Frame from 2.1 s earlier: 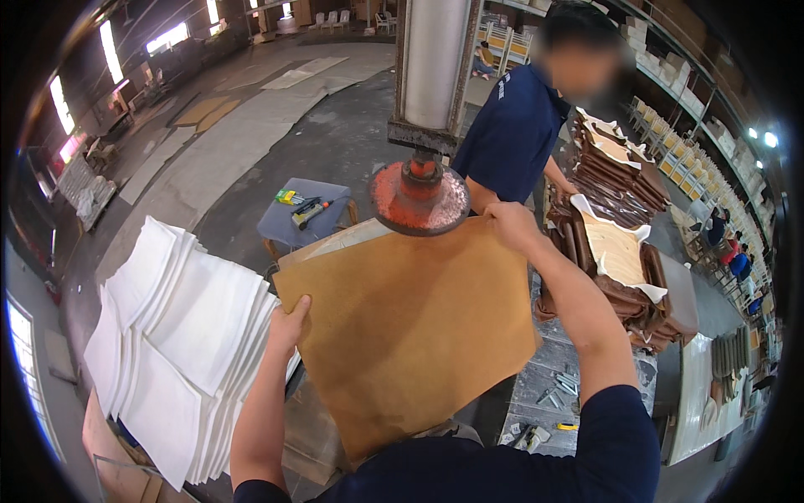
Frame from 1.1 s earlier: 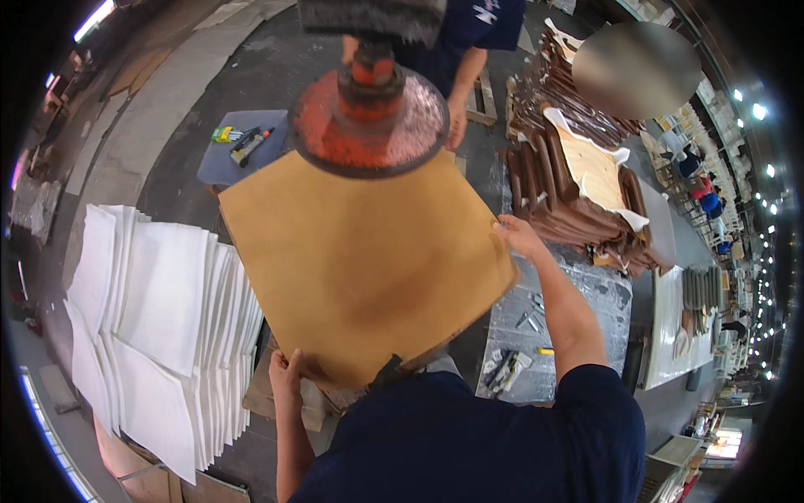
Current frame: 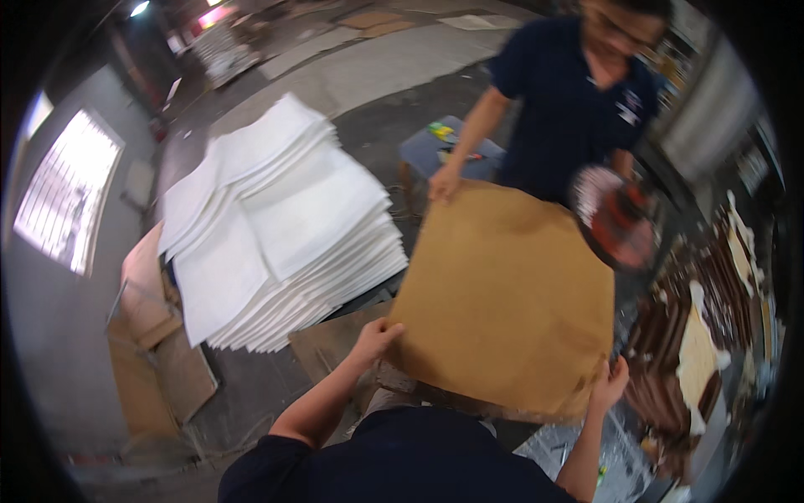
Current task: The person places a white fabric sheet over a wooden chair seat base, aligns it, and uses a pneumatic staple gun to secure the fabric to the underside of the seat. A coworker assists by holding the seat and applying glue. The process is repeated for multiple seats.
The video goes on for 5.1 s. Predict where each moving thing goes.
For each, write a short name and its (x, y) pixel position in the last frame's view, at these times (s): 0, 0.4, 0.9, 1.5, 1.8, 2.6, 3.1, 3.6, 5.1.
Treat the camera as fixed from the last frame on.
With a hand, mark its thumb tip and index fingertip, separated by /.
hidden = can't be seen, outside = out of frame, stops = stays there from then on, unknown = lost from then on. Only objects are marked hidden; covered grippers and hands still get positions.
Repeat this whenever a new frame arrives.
tan-backed leather cover sheet: (509, 299) (511, 277) stops
plywood seat base with white padding: (264, 138) (264, 138) (264, 138) (268, 137) (268, 135) (272, 140) (245, 123) (232, 144) (288, 137)
left hand: (404, 326)/(399, 329) (401, 314)/(400, 322) (259, 201)/(249, 182) (240, 170)/(242, 165) (241, 164)/(241, 163) (254, 173)/(260, 157) (219, 121)/(218, 114) (208, 117)/(209, 115) (231, 187)/(258, 183)
right hand: (604, 359)/(618, 353) (417, 354)/(420, 341) (420, 360)/(427, 353) (414, 351)/(423, 347) (417, 358)/(429, 354) (405, 347)/(416, 342) (408, 363)/(416, 348) (349, 324)/(356, 314) (338, 169)/(345, 158)

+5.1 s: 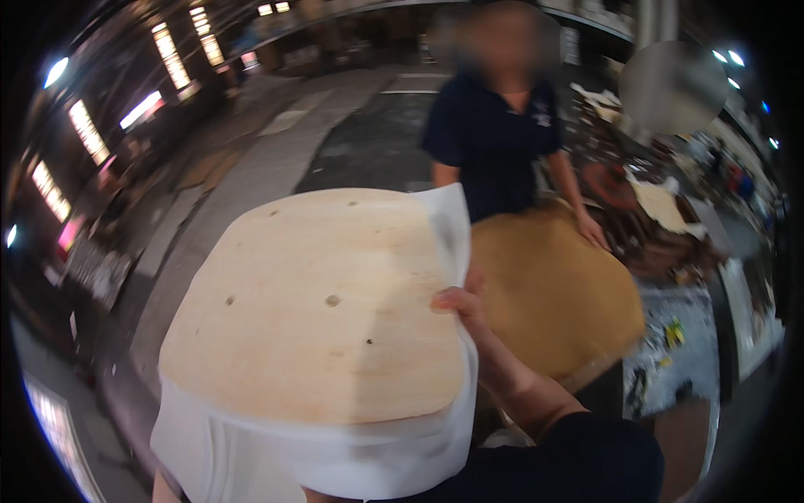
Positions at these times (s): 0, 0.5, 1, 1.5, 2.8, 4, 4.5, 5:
tan-backed leather cover sheet: (553, 296) (553, 296) (553, 296) (553, 296) (553, 296) hidden (624, 269) (612, 246)
plywood seat base with white padding: (320, 308) (499, 281) (557, 271) (568, 284) (557, 294) (551, 295) (557, 293) (558, 292)
left hand: (274, 404)/(290, 380) (407, 350)/(417, 333) (486, 332)/(488, 317) (499, 354)/(506, 335) (511, 360)/(496, 349) (483, 368)/(479, 373) (492, 357)/(489, 368) (491, 355)/(488, 365)
right hand: (441, 298)/(415, 288) (588, 280)/(563, 269) (615, 246)/(593, 248) (632, 285)/(618, 283) (614, 300)/(612, 278) (615, 286)/(615, 289) (622, 287)/(619, 279) (624, 285)/(621, 278)

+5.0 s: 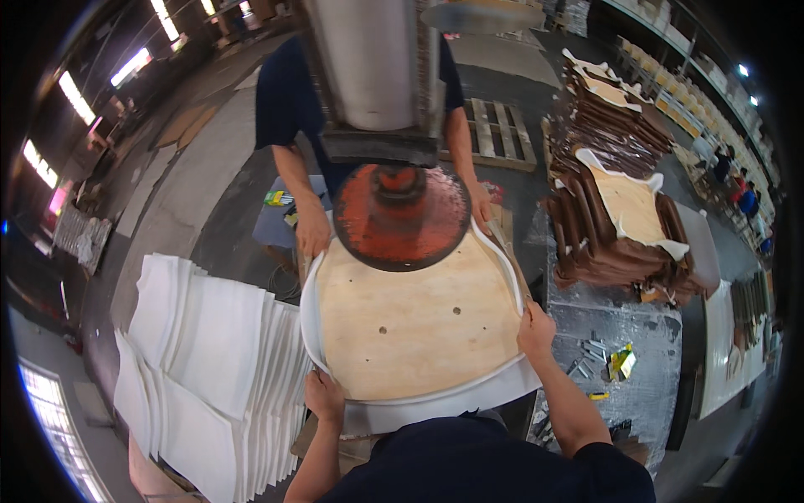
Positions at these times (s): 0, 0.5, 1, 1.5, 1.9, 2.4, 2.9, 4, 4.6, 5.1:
tan-backed leather cover sheet: (509, 258) (523, 290) (514, 275) (519, 283) (516, 271) (502, 270) (507, 283) (505, 273) stops
left hand: (320, 368)/(322, 375) (309, 362)/(310, 366) (311, 346)/(318, 353) (307, 346)/(313, 360) (313, 345)/(314, 356) (313, 352)/(320, 370) (326, 356)/(324, 373) (399, 368)/(388, 374) (347, 368)/(341, 367) (368, 397)/(378, 404)
right hand: (525, 308)/(524, 298) (521, 306)/(525, 309) (523, 304)/(526, 311) (517, 306)/(522, 318) (518, 309)/(524, 315) (518, 309)/(524, 318) (510, 317)/(528, 325) (455, 342)/(456, 311) (468, 370)/(467, 359) (480, 373)/(472, 381)

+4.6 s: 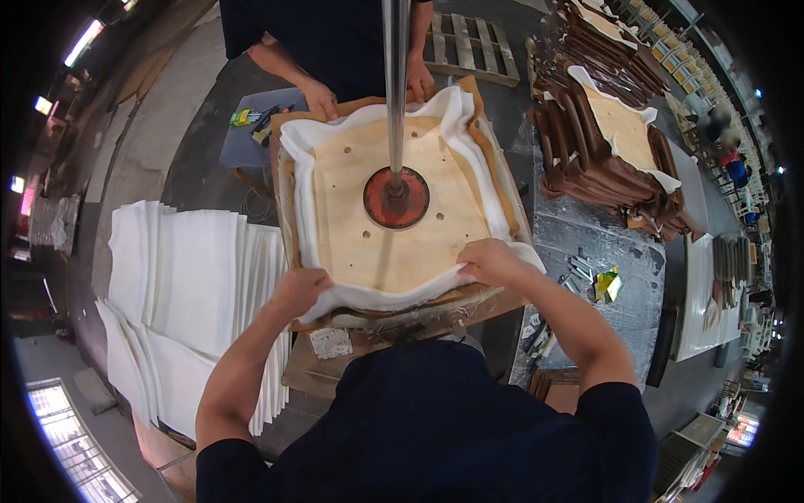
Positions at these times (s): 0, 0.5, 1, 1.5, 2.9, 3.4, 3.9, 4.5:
tan-backed leather cover sheet: (500, 189) (498, 179) (503, 180) (501, 181) (503, 184) (495, 171) (499, 180) (496, 173)
left hand: (331, 281)/(324, 281) (355, 312)/(366, 320) (382, 301)/(394, 314) (371, 298)/(382, 319) (393, 290)/(408, 300) (421, 301)/(414, 292) (417, 291)/(407, 289) (411, 292)/(402, 286)
right hand: (461, 277)/(458, 266) (472, 282)/(464, 290) (449, 274)/(451, 298) (456, 276)/(457, 297) (433, 275)/(430, 296) (466, 270)/(471, 262) (434, 288)/(449, 275) (429, 291)/(450, 281)

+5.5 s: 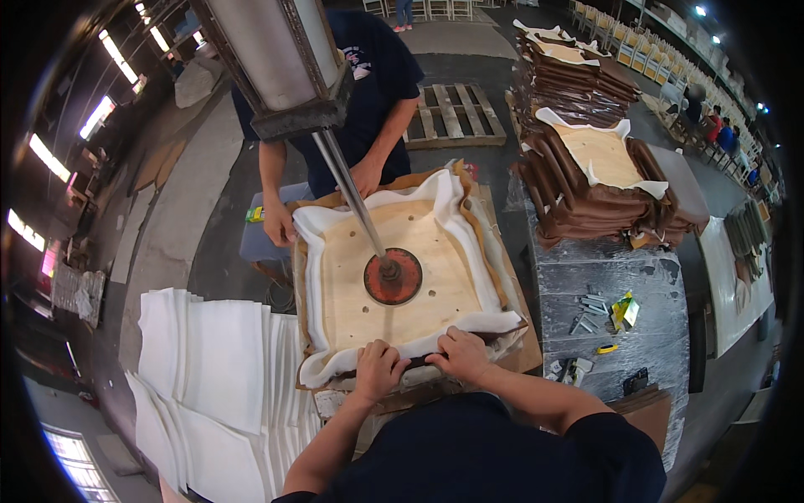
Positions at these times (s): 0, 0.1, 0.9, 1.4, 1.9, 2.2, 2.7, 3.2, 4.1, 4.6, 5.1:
tan-backed leather cover sheet: (490, 251) (487, 254) (429, 380) (417, 378) (413, 374) (404, 378) (423, 376) (415, 378) (404, 378) (411, 385) (452, 367)
plywood seat base with white padding: (393, 279) (393, 279) (398, 283) (392, 284) (392, 282) (384, 282) stops
left hand: (410, 362)/(397, 360) (407, 364)/(393, 362) (407, 384)/(402, 387) (381, 366)/(396, 376) (381, 368)/(390, 375) (378, 370)/(387, 374) (405, 368)/(411, 363) (406, 360)/(419, 365) (404, 368)/(421, 375) (412, 374)/(431, 385) (458, 349)/(473, 352)
right hand: (425, 360)/(443, 352) (422, 363)/(440, 354) (451, 366)/(449, 357) (457, 358)/(448, 343) (458, 352)/(445, 348) (454, 353)/(447, 347) (443, 348)/(447, 338) (431, 359)/(391, 342) (429, 351)/(391, 342) (430, 355)/(393, 345) (468, 350)/(425, 331)

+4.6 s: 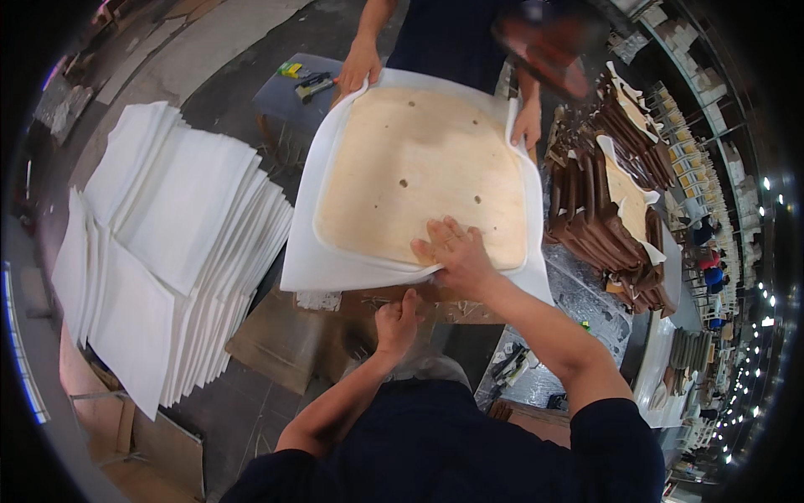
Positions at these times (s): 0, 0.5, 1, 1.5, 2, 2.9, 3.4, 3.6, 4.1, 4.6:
tan-backed leather cover sheet: (402, 294) (448, 294) (448, 288) (455, 292) (453, 297) (405, 305) (414, 313) (454, 285) (534, 225) (539, 227)
left hand: (411, 282)/(421, 303) (463, 277)/(474, 288) (470, 286)/(464, 310) (484, 284)/(489, 300) (490, 299)/(485, 318) (308, 272)/(322, 264) (312, 176)/(293, 176) (294, 170)/(297, 178) (302, 184)/(296, 192) (309, 180)/(303, 190)
right hand: (437, 270)/(411, 241) (474, 282)/(450, 243) (469, 266)/(448, 238) (465, 271)/(443, 242) (469, 264)/(444, 234) (467, 280)/(452, 244) (507, 233)/(517, 238) (538, 235)/(528, 246) (521, 244)/(525, 250) (524, 244)/(528, 250)

